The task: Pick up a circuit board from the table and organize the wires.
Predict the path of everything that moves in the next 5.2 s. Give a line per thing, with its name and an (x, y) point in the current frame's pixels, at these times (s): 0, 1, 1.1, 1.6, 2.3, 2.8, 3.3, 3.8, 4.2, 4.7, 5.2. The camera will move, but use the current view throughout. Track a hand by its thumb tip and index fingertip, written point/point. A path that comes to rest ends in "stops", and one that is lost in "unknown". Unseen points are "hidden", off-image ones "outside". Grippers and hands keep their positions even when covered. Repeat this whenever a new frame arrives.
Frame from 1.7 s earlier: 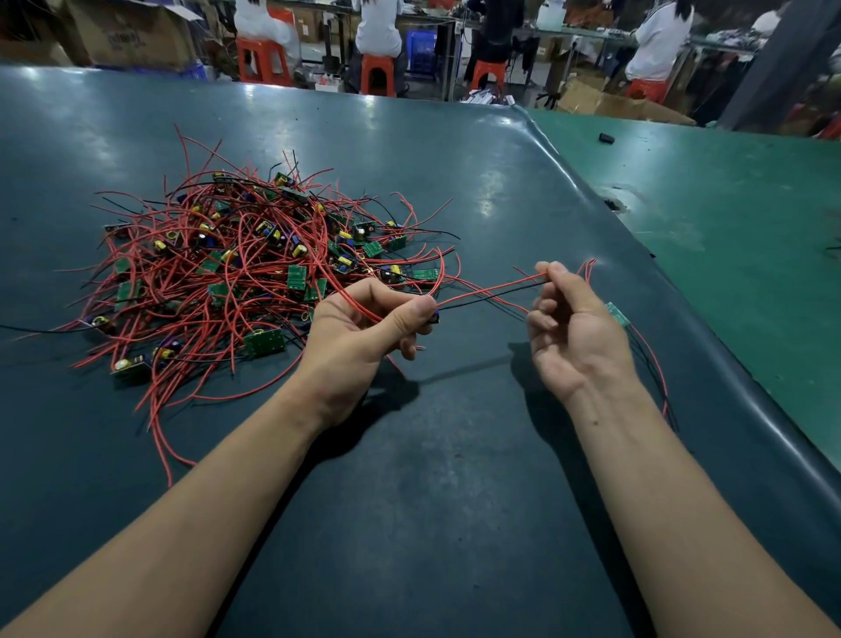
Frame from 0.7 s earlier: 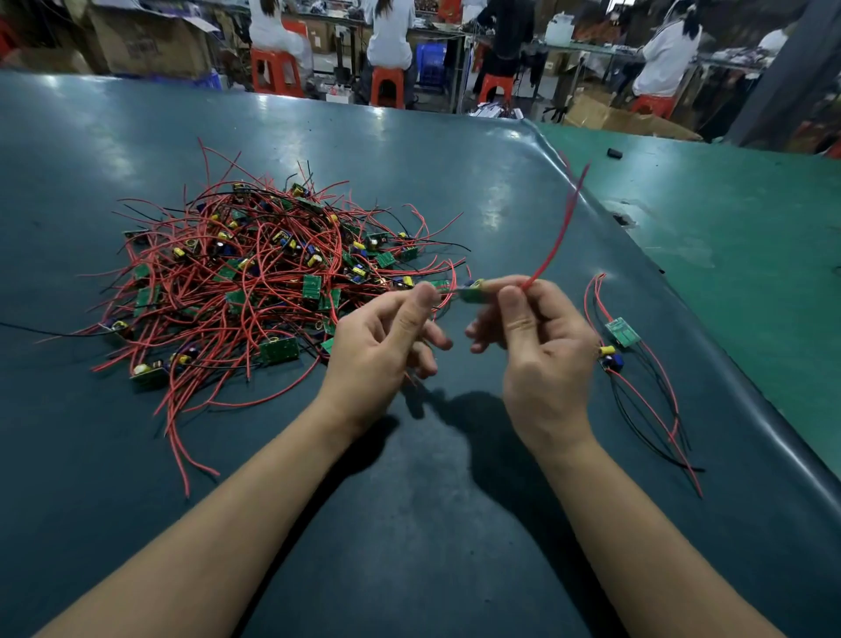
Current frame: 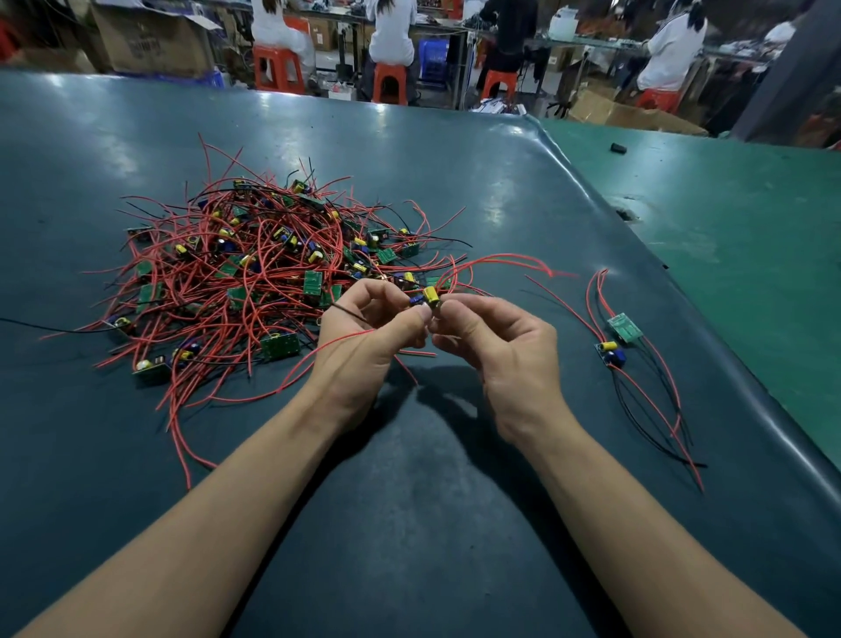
small green circuit board with red and black wires: (426, 300) (447, 316) (447, 317) (427, 311) (400, 281) (423, 299) (440, 315) (444, 318) (449, 322) (416, 287) (427, 299)
left hand: (426, 313)/(403, 304) (456, 314)/(456, 306) (457, 314)/(457, 308) (432, 306)/(437, 303) (397, 281)/(400, 276) (417, 294)/(419, 287) (443, 308)/(447, 306) (446, 309)/(450, 308) (451, 314)/(454, 313) (415, 290)/(420, 292) (423, 294)/(422, 287)
right hand: (444, 308)/(445, 299) (471, 296)/(459, 310) (470, 296)/(458, 310) (521, 275)/(500, 291) (533, 269)/(472, 292) (456, 309)/(445, 300) (494, 279)/(470, 298) (536, 274)/(515, 293) (557, 276)/(537, 292) (492, 300)/(483, 306) (599, 281)/(573, 284)

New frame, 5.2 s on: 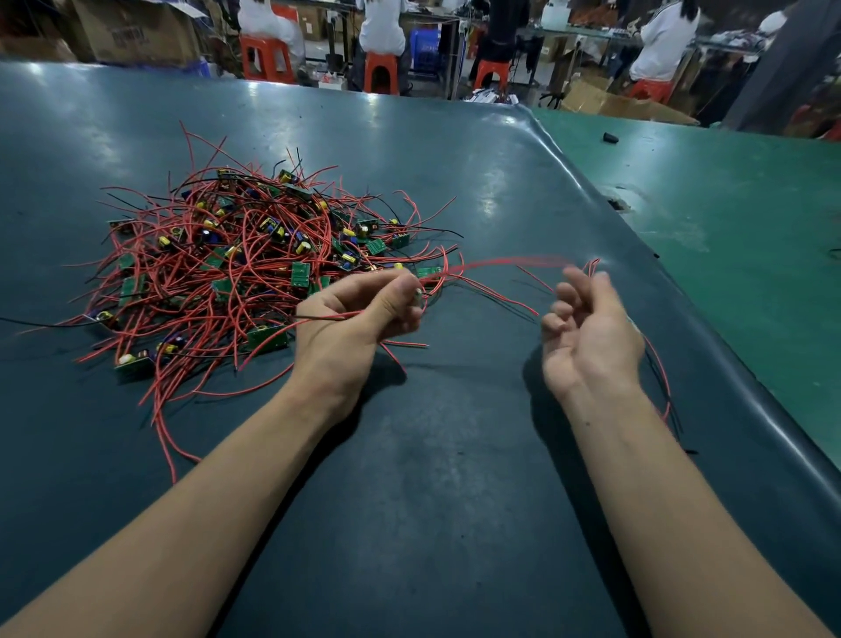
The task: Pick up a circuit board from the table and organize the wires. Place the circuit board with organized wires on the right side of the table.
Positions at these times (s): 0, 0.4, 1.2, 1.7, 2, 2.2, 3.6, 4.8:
small green circuit board with red and black wires: (413, 288) (440, 303) (596, 330) (602, 339) stops
small green circuit board with red and black wires: hidden hidden hidden hidden hidden hidden (427, 281) (436, 303)
left hand: (409, 283)/(410, 276) (402, 274)/(405, 299) (372, 266)/(397, 292) (351, 304)/(345, 284) (377, 297)/(367, 292) (369, 256)/(359, 250) (414, 303)/(396, 294) (443, 325)/(428, 301)
right hand: (588, 270)/(562, 273) (423, 313)/(416, 290) (588, 299)/(584, 294) (547, 285)/(533, 286) (500, 293)/(488, 293) (472, 296)/(461, 300) (453, 292)/(456, 279) (488, 276)/(485, 284)

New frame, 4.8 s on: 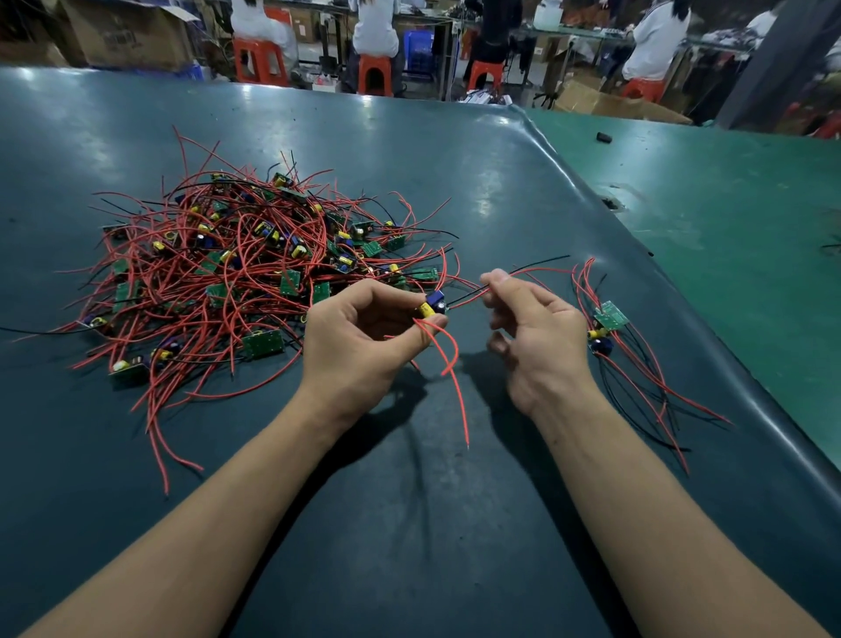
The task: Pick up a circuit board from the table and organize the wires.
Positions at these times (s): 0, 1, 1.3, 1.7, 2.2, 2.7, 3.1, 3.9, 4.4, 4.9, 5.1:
small green circuit board with red and black wires: (432, 305) (433, 311) (430, 308) (425, 302) (433, 312) (393, 280) (450, 282) (432, 304) stops
left hand: (440, 326)/(425, 303) (441, 332)/(425, 310) (437, 326)/(421, 304) (429, 320)/(411, 297) (439, 331)/(424, 312) (405, 296)/(379, 285) (423, 315)/(433, 307) (443, 309)/(427, 318) (418, 299)/(417, 308) (419, 293)/(423, 311) (427, 303)/(422, 317)
right hand: (484, 277)/(481, 285) (491, 277)/(478, 289) (561, 261)/(544, 268) (442, 296)/(434, 309) (465, 290)/(457, 297) (436, 311)/(436, 282) (450, 297)/(450, 268) (447, 296)/(444, 293) (441, 305)/(454, 299) (438, 304)/(434, 305) (438, 301)/(433, 299)

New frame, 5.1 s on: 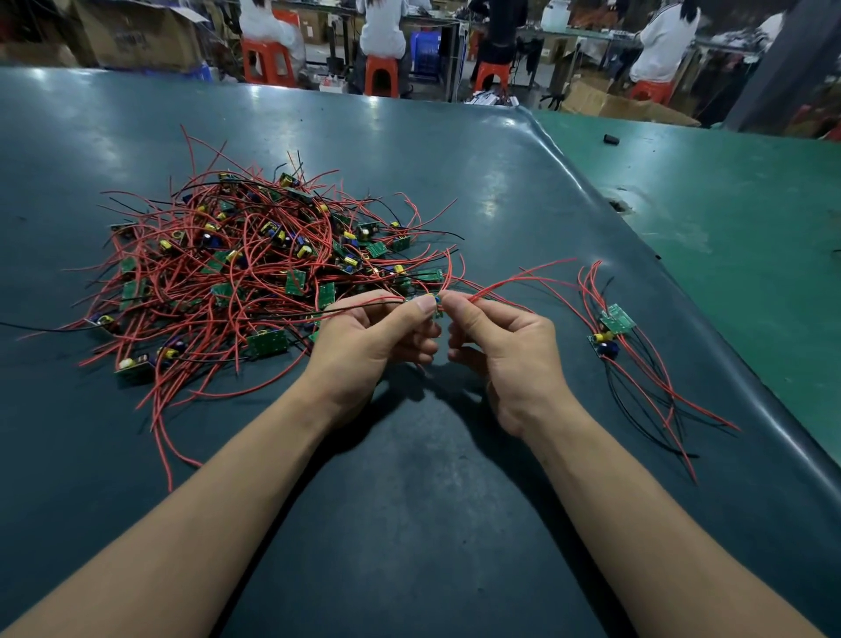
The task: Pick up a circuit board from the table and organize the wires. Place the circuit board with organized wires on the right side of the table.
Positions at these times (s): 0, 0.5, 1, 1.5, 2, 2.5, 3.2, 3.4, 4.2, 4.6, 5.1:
small green circuit board with red and black wires: (432, 304) (423, 295) (399, 278) (430, 300) (426, 301) (427, 293) (396, 281) (422, 305) (556, 265) (561, 280) (568, 300)
left hand: (432, 303)/(428, 318) (422, 295)/(421, 311) (395, 273)/(402, 291) (429, 302)/(425, 320) (424, 302)/(426, 321) (426, 290)/(433, 303) (407, 279)/(399, 301) (423, 291)/(419, 312) (414, 275)/(382, 337) (331, 275)/(303, 257) (318, 246)/(313, 263)
right hand: (443, 302)/(439, 299) (533, 270)/(521, 279) (461, 298)/(449, 297) (456, 294)/(453, 298) (547, 278)/(545, 291) (449, 306)/(440, 297) (591, 267)/(583, 272) (426, 332)/(431, 284) (566, 268)/(529, 286) (568, 294)/(542, 298) (537, 282)/(507, 294)

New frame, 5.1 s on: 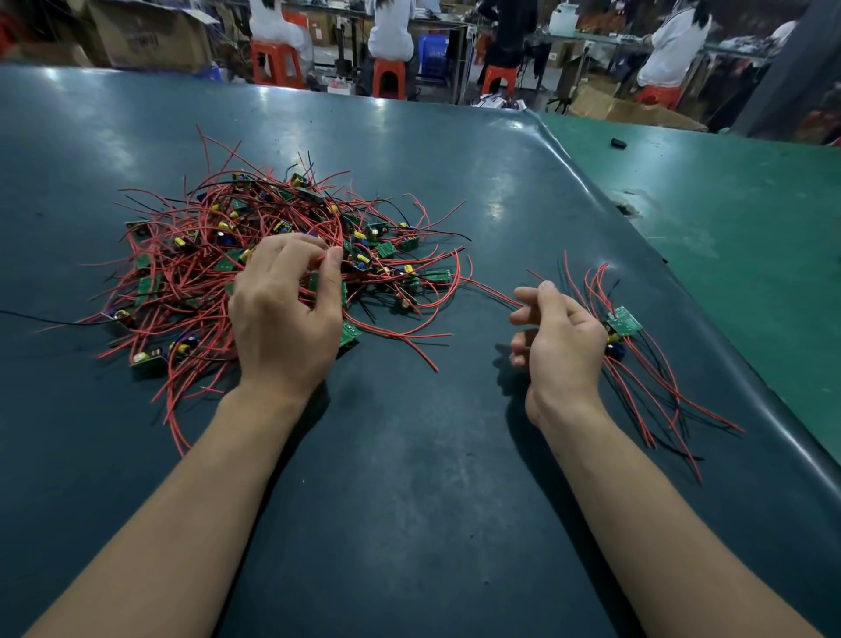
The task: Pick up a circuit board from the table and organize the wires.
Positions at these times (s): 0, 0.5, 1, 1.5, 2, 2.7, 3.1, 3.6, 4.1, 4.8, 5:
small green circuit board with red and black wires: (578, 301) (584, 320) stops
small green circuit board with red and black wires: (313, 279) (445, 332) (459, 294) (452, 316) (427, 289) (438, 300) (445, 303) (436, 303) (425, 297) (412, 291) (408, 287)
left hand: (331, 246)/(326, 262) (466, 324)/(458, 318) (436, 296)/(446, 306) (454, 325)/(460, 301) (426, 292)/(412, 285) (439, 304)/(424, 297) (439, 307)/(427, 303) (431, 303)/(418, 299) (424, 295)/(411, 295) (409, 286)/(395, 286) (402, 282)/(390, 285)
right hand: (545, 284)/(516, 296) (448, 315)/(451, 308) (505, 279)/(490, 275) (464, 299)/(456, 293) (488, 292)/(493, 288) (486, 284)/(472, 295) (537, 274)/(515, 280) (547, 277)/(535, 277) (552, 272)/(533, 278) (532, 278)/(527, 287) (536, 277)/(524, 289)

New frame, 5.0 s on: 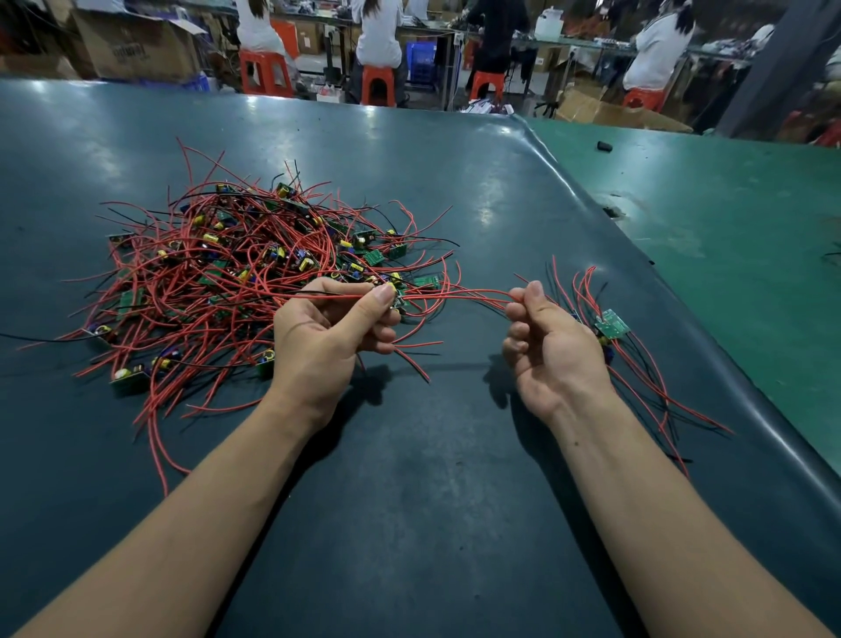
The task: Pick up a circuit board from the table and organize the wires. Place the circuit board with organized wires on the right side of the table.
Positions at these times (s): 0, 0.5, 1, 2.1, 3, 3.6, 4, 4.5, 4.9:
small green circuit board with red and black wires: (393, 296) (401, 299) (411, 310) (400, 298) (426, 361) (427, 369) (408, 317) (553, 303) hidden
left hand: (387, 291)/(375, 295) (398, 298)/(383, 299) (407, 308)/(395, 308) (394, 297)/(382, 294) (427, 338)/(416, 332) (441, 367)/(412, 364) (421, 309)/(409, 326) (412, 313)/(405, 335) (336, 313)/(321, 293)
right hand: (523, 283)/(510, 295) (471, 291)/(446, 300) (520, 280)/(498, 288) (496, 280)/(472, 290) (432, 332)/(426, 344) (500, 283)/(493, 294) (516, 272)/(493, 295) (539, 295)/(549, 280) (522, 308)/(535, 285)

